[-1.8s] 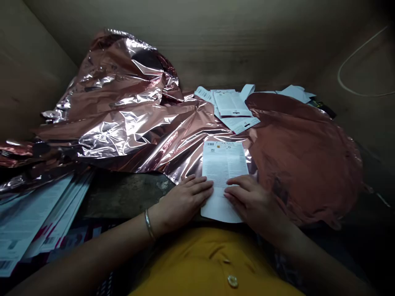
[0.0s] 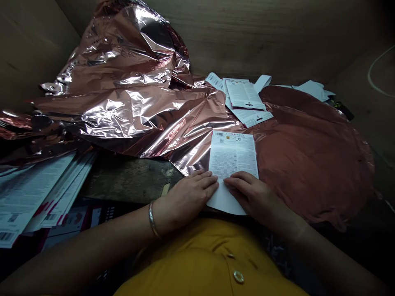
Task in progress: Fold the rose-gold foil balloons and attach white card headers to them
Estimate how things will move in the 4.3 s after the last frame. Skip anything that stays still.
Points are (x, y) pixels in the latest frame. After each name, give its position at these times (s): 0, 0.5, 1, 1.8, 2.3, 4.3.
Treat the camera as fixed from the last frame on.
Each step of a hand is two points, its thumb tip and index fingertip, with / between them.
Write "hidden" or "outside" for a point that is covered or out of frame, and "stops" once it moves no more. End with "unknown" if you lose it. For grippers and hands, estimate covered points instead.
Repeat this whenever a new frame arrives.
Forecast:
left hand: (211, 194)/(220, 186) (210, 193)/(220, 186) (210, 193)/(220, 185) (211, 193)/(221, 186) (211, 194)/(220, 186) (221, 214)/(223, 197)
right hand: (233, 189)/(223, 186) (232, 185)/(225, 186) (234, 187)/(231, 192) (224, 185)/(223, 190) (238, 191)/(229, 187) (299, 236)/(292, 221)

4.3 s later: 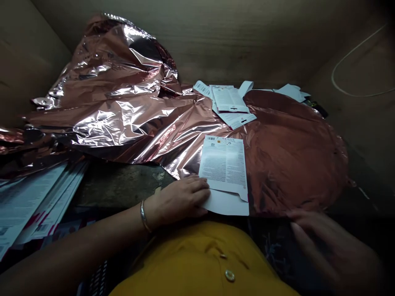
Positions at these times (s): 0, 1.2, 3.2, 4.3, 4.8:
white printed card package: (224, 173) (224, 161) (249, 133) (220, 98) (223, 96)
left hand: (209, 212)/(211, 196) (209, 182)/(206, 160) (242, 159)/(234, 147) unknown
right hand: (278, 225)/(272, 213) (235, 187)/(243, 187) (273, 183)/(278, 157) (224, 113)/(224, 106) unknown

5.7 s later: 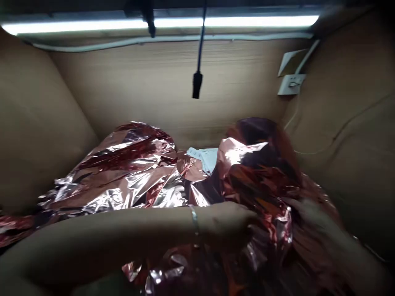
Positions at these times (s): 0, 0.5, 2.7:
rose-gold foil balloon: (250, 201) (262, 214) (254, 202)
left hand: (248, 233)/(260, 222) (240, 237)/(242, 208) (245, 142)/(244, 144)
right hand: (279, 198)/(278, 194) (326, 156)/(327, 155) (259, 175)/(263, 167)

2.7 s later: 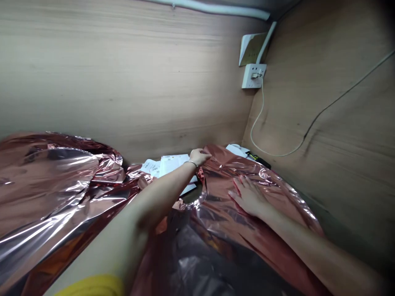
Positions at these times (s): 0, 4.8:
rose-gold foil balloon: (228, 226) (154, 263)
left hand: (212, 150)/(211, 152) (91, 178)/(85, 186)
right hand: (231, 190)/(235, 178) (197, 162)/(199, 168)

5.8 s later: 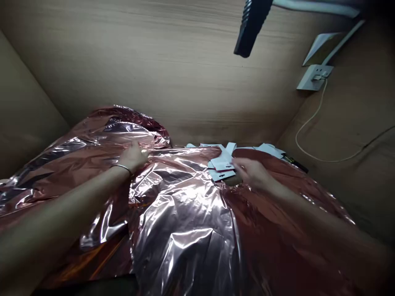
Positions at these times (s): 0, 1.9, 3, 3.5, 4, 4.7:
rose-gold foil balloon: (204, 218) (241, 238) (261, 274) (209, 273) (203, 254) (205, 251)
left hand: (152, 153)/(146, 150) (239, 246)/(234, 215) (244, 236)/(240, 210) (204, 178)/(216, 191) (175, 177)/(175, 178) (206, 280)/(209, 242)
right hand: (236, 165)/(231, 165) (306, 188)/(310, 195) unknown

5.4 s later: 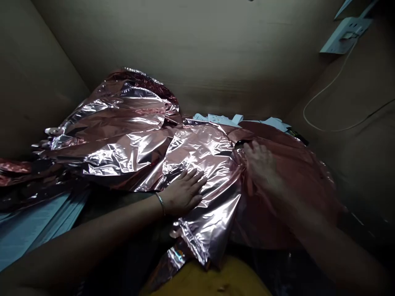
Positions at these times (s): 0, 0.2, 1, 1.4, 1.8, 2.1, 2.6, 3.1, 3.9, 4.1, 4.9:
rose-gold foil balloon: (204, 185) (204, 187) (210, 205) (215, 178) (219, 179) (214, 195) (216, 182) (218, 180) (227, 190) (226, 200) (222, 210)
left hand: (203, 199)/(208, 182) (204, 200)/(208, 182) (191, 204)/(199, 208) (183, 166)/(191, 180) (190, 189)/(191, 167) unknown
right hand: (244, 163)/(242, 151) (242, 196)/(227, 178) (245, 237)/(221, 223) (246, 201)/(239, 200) (242, 197)/(242, 201) (259, 218)/(248, 212) (249, 198)/(251, 211) (247, 193)/(248, 201) (259, 225)/(242, 210) (263, 236)/(245, 227) (268, 229)/(267, 242)

